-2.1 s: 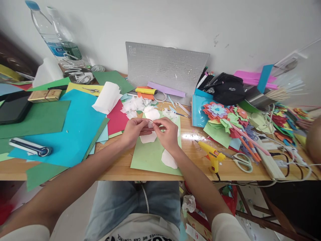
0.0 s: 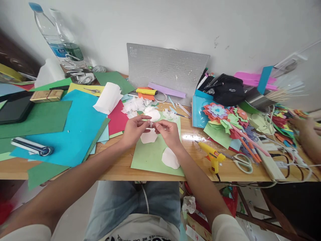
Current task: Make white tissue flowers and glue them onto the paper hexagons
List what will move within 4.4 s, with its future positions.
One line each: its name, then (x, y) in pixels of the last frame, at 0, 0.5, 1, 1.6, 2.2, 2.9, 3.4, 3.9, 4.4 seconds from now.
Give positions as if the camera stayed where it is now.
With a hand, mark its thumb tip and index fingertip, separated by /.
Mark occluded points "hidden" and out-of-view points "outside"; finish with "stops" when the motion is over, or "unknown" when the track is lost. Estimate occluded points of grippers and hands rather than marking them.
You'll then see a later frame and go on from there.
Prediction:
small white tissue piece: (152, 125) (153, 125) (152, 125) (153, 126) (152, 125) (153, 124) (162, 121) (176, 116) hidden
left hand: (152, 121)/(152, 119) (153, 122)/(152, 121) (153, 122)/(153, 123) (155, 124)/(154, 122) (152, 121)/(151, 124) (154, 123)/(152, 126) (148, 117)/(148, 116) (129, 115)/(129, 118) (136, 109)/(136, 112)
right hand: (156, 124)/(153, 127) (156, 124)/(155, 126) (154, 124)/(155, 125) (154, 125)/(154, 127) (153, 124)/(154, 127) (151, 125)/(152, 127) (162, 119)/(162, 121) (178, 115)/(177, 116) (178, 112)/(176, 111)

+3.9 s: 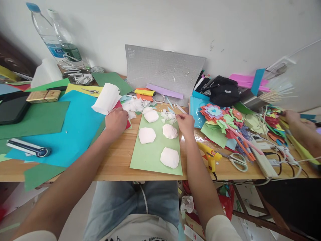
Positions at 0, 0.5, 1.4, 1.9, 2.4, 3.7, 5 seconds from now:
small white tissue piece: (131, 115) (133, 115) (149, 124) (150, 125) (151, 126) (151, 126) (154, 128)
left hand: (128, 115)/(128, 119) (135, 110)/(135, 113) (150, 120)/(150, 124) (151, 121)/(150, 123) (153, 123)/(150, 126) (152, 122)/(152, 129) (154, 127)/(153, 127)
right hand: (177, 115)/(175, 117) (176, 112)/(174, 112) (154, 125)/(150, 124) (155, 128)/(149, 126) (152, 127)/(152, 128) (153, 127)/(154, 127) (157, 127)/(156, 125)

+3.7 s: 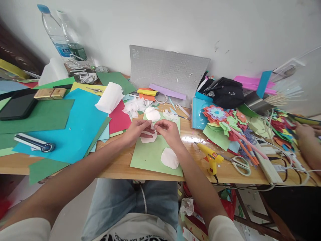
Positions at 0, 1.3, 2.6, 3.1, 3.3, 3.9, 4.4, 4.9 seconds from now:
small white tissue piece: (152, 126) (155, 127) (168, 115) hidden hidden hidden hidden hidden
left hand: (154, 122)/(153, 128) (155, 126)/(154, 126) (139, 111)/(140, 109) (131, 113)/(132, 113) (131, 113)/(132, 115) (133, 113)/(134, 115) (132, 112)/(134, 115) (132, 111)/(132, 116)
right hand: (155, 126)/(155, 127) (158, 126)/(157, 125) (171, 115)/(169, 115) (176, 113)/(175, 111) (176, 112)/(174, 111) (175, 114)/(172, 113) stops

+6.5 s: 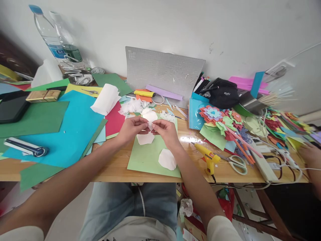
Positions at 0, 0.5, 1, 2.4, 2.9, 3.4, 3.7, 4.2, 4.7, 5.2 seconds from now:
small white tissue piece: (150, 125) (150, 126) (151, 127) (151, 126) (150, 125) (150, 125) (150, 125) (156, 123) (171, 114) hidden
left hand: (151, 124)/(148, 124) (149, 124)/(149, 125) (150, 126)/(149, 127) (152, 127)/(150, 123) (151, 126)/(149, 123) (151, 125)/(149, 125) (152, 125)/(149, 125) (148, 121)/(147, 118) (123, 112)/(124, 114) (130, 116)/(130, 117)
right hand: (152, 125)/(152, 125) (153, 125)/(153, 125) (152, 124)/(152, 127) (152, 127)/(150, 129) (151, 126)/(151, 127) (150, 126)/(150, 126) (150, 126)/(150, 128) (156, 122)/(156, 125) (174, 114)/(172, 113) (169, 116)/(167, 115)

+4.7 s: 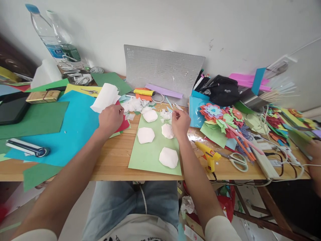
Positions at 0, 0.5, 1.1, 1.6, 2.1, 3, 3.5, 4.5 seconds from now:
small white tissue piece: (130, 116) (132, 115) (151, 123) (150, 122) (149, 123) (148, 123) (150, 124) (148, 126)
left hand: (123, 111)/(124, 114) (130, 115)/(130, 117) (150, 124)/(151, 123) (151, 122)/(148, 124) (149, 121)/(147, 122) (149, 121)/(150, 122) (150, 122)/(150, 122) (148, 118)/(150, 123)
right hand: (174, 113)/(173, 112) (169, 115)/(167, 114) (150, 123)/(150, 124) (152, 123)/(152, 121) (153, 125)/(150, 125) (152, 127)/(148, 127) (152, 124)/(152, 123) (149, 127)/(151, 128)

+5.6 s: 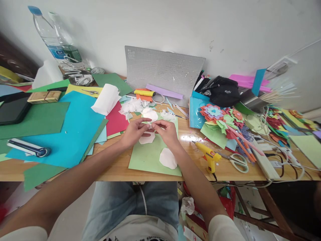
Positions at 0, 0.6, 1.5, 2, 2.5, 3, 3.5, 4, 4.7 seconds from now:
small white tissue piece: (151, 125) (151, 127) (152, 127) (152, 126) (152, 125) (172, 114) (173, 115) hidden hidden
small white tissue piece: hidden hidden hidden hidden hidden hidden (129, 115) (128, 115) (151, 127)
left hand: (153, 125)/(152, 121) (155, 128)/(150, 127) (151, 128)/(152, 128) (152, 125)/(150, 128) (153, 126)/(152, 127) (144, 118)/(144, 118) (124, 111)/(123, 115) (129, 115)/(126, 115) (152, 124)/(149, 132)
right hand: (153, 125)/(152, 126) (152, 127)/(152, 127) (153, 124)/(153, 127) (156, 121)/(154, 125) (152, 125)/(153, 128) (174, 113)/(172, 114) (175, 114)/(174, 115) (180, 113)/(177, 113) (153, 123)/(151, 122)

